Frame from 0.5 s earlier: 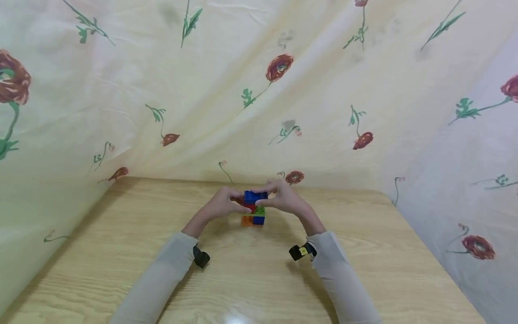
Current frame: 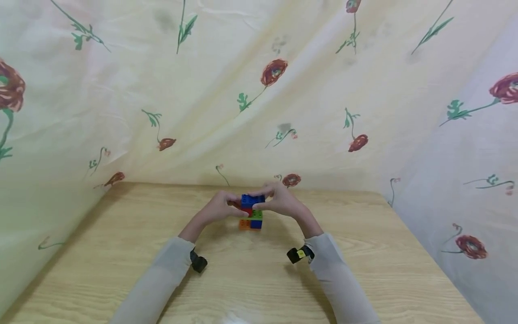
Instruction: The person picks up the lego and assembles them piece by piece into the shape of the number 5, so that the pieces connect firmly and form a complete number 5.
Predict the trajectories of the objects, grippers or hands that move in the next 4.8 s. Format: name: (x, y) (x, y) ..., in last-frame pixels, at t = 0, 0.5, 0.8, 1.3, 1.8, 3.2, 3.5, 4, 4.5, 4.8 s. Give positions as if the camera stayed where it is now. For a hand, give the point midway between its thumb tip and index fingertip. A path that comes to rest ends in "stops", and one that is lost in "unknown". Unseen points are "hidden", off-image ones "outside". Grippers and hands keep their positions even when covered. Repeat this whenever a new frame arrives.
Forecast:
left hand: (257, 211) (256, 210) (254, 207) (252, 206) (252, 206) (252, 197) (252, 195) (252, 195) (250, 199) (249, 202)
right hand: (259, 200) (259, 201) (258, 201) (259, 200) (267, 209) (269, 212) (270, 211) (270, 213) (268, 218) (267, 219)

